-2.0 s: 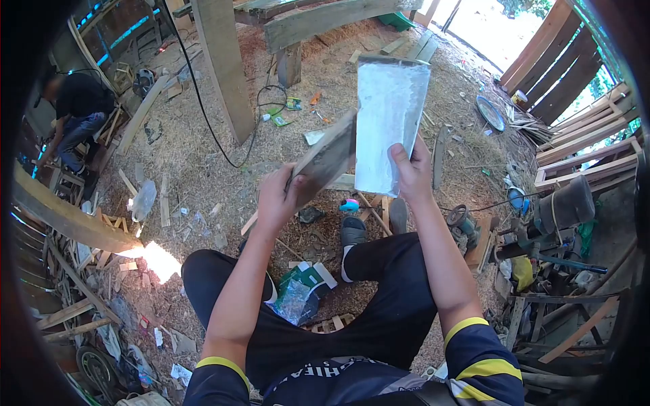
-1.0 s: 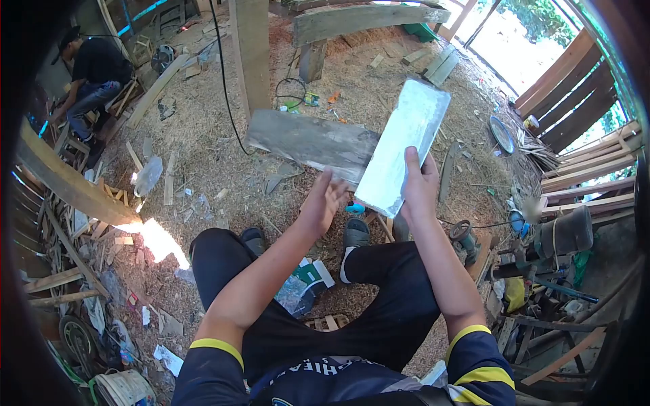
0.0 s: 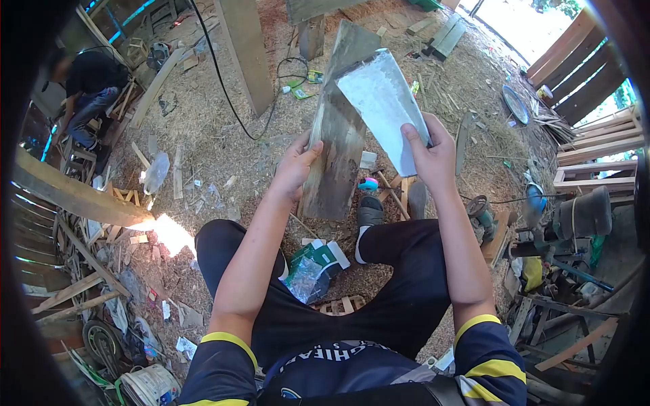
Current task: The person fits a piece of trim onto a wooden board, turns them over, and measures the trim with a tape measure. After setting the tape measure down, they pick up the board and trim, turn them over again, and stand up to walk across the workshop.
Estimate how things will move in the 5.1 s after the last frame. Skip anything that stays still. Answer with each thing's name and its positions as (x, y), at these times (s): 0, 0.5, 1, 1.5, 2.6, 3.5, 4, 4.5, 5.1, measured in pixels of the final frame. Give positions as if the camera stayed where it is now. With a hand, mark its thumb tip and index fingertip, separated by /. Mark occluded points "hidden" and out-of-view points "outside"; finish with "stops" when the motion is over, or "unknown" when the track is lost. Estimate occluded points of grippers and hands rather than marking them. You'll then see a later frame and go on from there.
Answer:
weathered gray-brown wooden board: (338, 127) (327, 102) (309, 182) (318, 198) (336, 181) (317, 187) stops
silvery-white rectangular trim piece: (386, 110) (354, 146) (394, 120) (391, 127) (342, 149) (315, 160) (315, 158) (314, 162) (360, 169)
left hand: (321, 142)/(322, 131) (312, 138)/(319, 124) (319, 202)/(313, 185) (328, 213)/(311, 207) (323, 174)/(334, 172) (289, 179)/(309, 176) (305, 182)/(311, 180) (304, 185)/(310, 182) (315, 191)/(321, 190)
right hand: (404, 127)/(409, 117) (381, 156)/(386, 143) (399, 129)/(400, 126) (401, 137)/(402, 135) (359, 148)/(363, 139) (320, 153)/(325, 145) (322, 152)/(328, 142) (322, 155)/(325, 146) (368, 162)/(360, 152)

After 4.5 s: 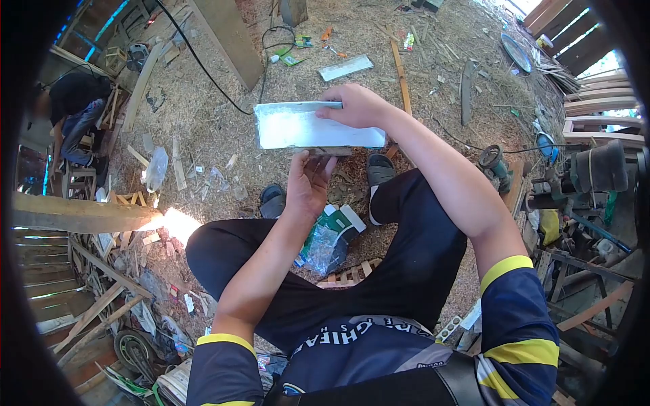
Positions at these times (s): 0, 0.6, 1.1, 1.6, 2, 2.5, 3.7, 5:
weathered gray-brown wooden board: (327, 151) (324, 151) (308, 91) (322, 70) (341, 22) (282, 128) (58, 121) hidden
silvery-white rectangular trim piece: (315, 126) (363, 127) (358, 153) (358, 153) (358, 153) (358, 153) (358, 153) hidden
left hand: (304, 150)/(311, 147) (317, 155)/(324, 153) (297, 127)/(305, 116) (309, 112)/(312, 94) (300, 108)/(312, 79) (301, 144)/(325, 141) (41, 148)/(52, 152) unknown
right hand: (318, 115)/(321, 105) (371, 117)/(361, 108) (345, 85)/(344, 105) (343, 110)/(340, 102) (381, 111)/(367, 66) (317, 126)/(321, 146) (63, 107)/(75, 112) unknown

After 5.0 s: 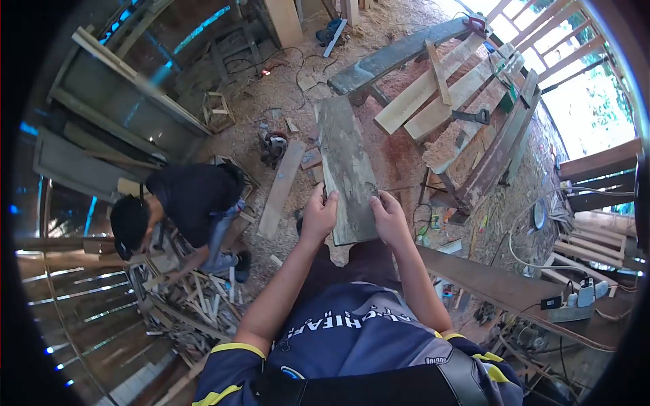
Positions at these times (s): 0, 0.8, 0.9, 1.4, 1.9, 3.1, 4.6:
weathered gray-brown wooden board: (347, 167) (329, 84) (336, 67) (353, 10) outside outside outside
left hand: (336, 192)/(337, 181) (319, 98)/(320, 95) (327, 77)/(328, 74) (346, 13)/(339, 12) outside outside outside
right hand: (372, 198)/(367, 195) (349, 107)/(348, 111) (355, 82)/(354, 88) (369, 17)/(368, 24) outside/(361, 1) outside outside

